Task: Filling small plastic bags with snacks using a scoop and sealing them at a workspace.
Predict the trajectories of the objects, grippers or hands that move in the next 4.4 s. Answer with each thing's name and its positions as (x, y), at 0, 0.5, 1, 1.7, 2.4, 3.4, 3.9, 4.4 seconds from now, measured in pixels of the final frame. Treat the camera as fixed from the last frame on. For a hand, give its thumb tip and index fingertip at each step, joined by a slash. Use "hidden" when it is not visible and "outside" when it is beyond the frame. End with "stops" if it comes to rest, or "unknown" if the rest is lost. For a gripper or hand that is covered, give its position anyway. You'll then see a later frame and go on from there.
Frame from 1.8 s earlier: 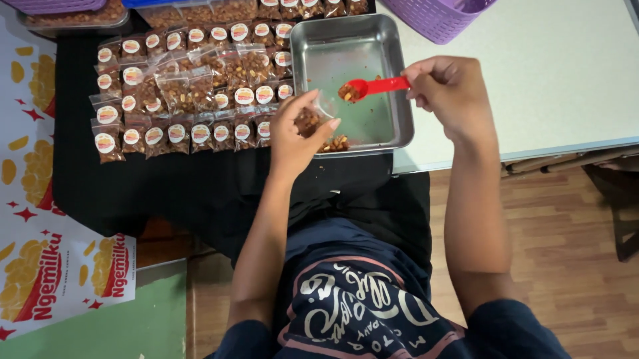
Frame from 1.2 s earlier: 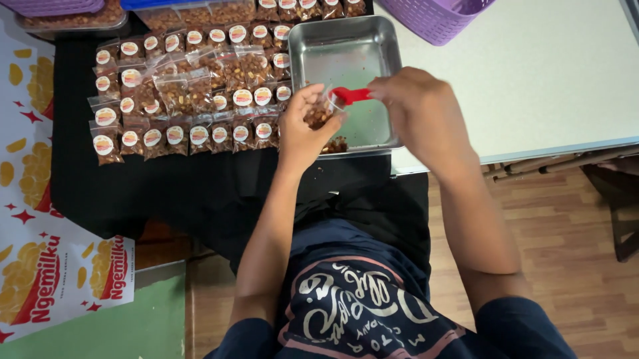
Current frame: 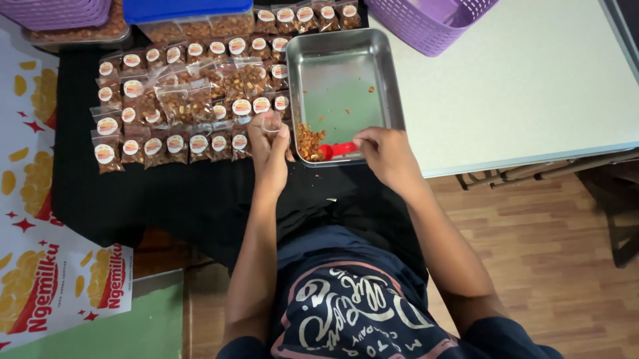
red plastic scoop: (340, 150) (338, 145) (368, 107) (352, 103) (361, 102) (336, 143) (331, 146) (348, 131)
small clear zip bag of snacks: (272, 130) (280, 131) (302, 133) (315, 125) (298, 122) (281, 127) (289, 132) (291, 138)
left hand: (283, 129)/(271, 116) (296, 131)/(276, 113) (324, 136)/(303, 109) (338, 131)/(321, 108) (314, 138)/(295, 110) (300, 133)/(283, 107) (304, 135)/(291, 109) (308, 138)/(296, 116)
right hand: (361, 141)/(353, 140) (363, 134)/(354, 134) (399, 100)/(390, 98) (374, 102)/(364, 98) (383, 100)/(379, 98) (356, 134)/(347, 134) (349, 134)/(342, 135) (375, 123)/(365, 120)

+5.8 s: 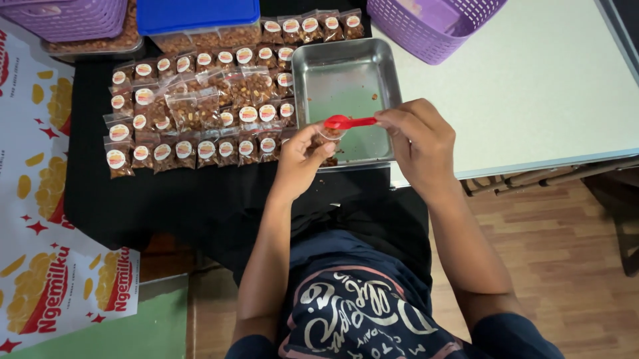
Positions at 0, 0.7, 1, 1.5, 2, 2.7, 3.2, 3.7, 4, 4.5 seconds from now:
red plastic scoop: (354, 123) (390, 143) (383, 143) (383, 148) (377, 151) stops
small clear zip bag of snacks: (324, 140) (323, 137) (324, 140) (328, 145) (337, 146) (332, 150) (334, 153) (330, 153) (327, 149) (324, 155)
left hand: (335, 143)/(332, 124) (330, 138)/(325, 118) (330, 138)/(328, 122) (334, 135)/(338, 126) (341, 145)/(342, 136) (336, 147)/(334, 138) (336, 147)/(333, 142) (331, 146)/(329, 147) (340, 161)/(332, 139) (341, 168)/(335, 150)
right hand: (385, 112)/(375, 116) (411, 128)/(408, 133) (405, 129)/(409, 140) (403, 135)/(413, 135) (346, 146)/(351, 133) (339, 142)/(343, 140) (339, 143)/(341, 143) (337, 149)/(342, 142) (337, 145)/(339, 139) (330, 151)/(331, 143)

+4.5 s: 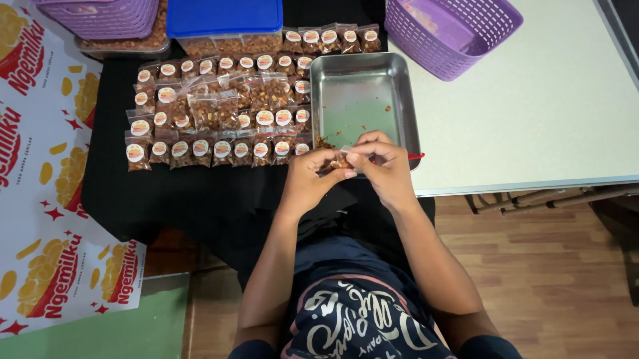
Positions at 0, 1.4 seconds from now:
small clear zip bag of snacks: (338, 161) (251, 99)
left hand: (354, 174)/(349, 156) (265, 107)/(243, 89)
right hand: (345, 156)/(346, 149) (383, 148)/(382, 139)

